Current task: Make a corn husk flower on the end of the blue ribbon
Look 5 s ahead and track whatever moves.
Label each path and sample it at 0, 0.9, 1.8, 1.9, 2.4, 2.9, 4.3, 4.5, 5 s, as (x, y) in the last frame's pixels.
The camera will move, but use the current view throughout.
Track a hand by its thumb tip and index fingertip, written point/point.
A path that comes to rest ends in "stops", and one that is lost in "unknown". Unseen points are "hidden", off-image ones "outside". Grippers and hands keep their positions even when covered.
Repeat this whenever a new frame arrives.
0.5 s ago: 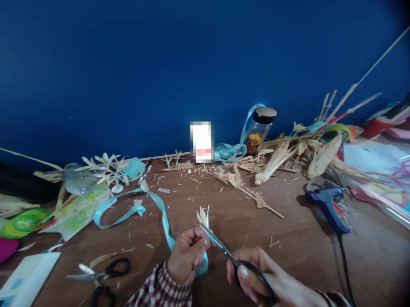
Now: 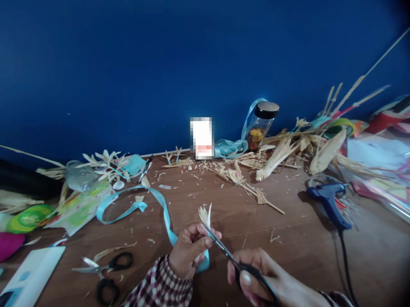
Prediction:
large black-handled scissors: (238, 266) (254, 274) (251, 273) (253, 273) (247, 274) (248, 275) (250, 279) (245, 276) (262, 213)
corn husk flower on blue ribbon: (206, 221) (206, 223) (211, 226) (212, 227) (216, 230) (216, 230) (218, 236) (222, 238) (208, 219)
left hand: (212, 238)/(205, 237) (211, 239)/(204, 238) (216, 243)/(208, 242) (218, 244)/(209, 243) (224, 252)/(215, 250) (222, 253)/(220, 250) (228, 263)/(217, 257) (232, 270)/(222, 263) (216, 235)/(215, 232)
right hand: (242, 274)/(231, 283) (268, 284)/(255, 302) (259, 277)/(249, 293) (263, 274)/(253, 294) (259, 280)/(243, 295) (258, 280)/(243, 296) (257, 289)/(249, 300) (256, 289)/(244, 295) (273, 222)/(270, 211)

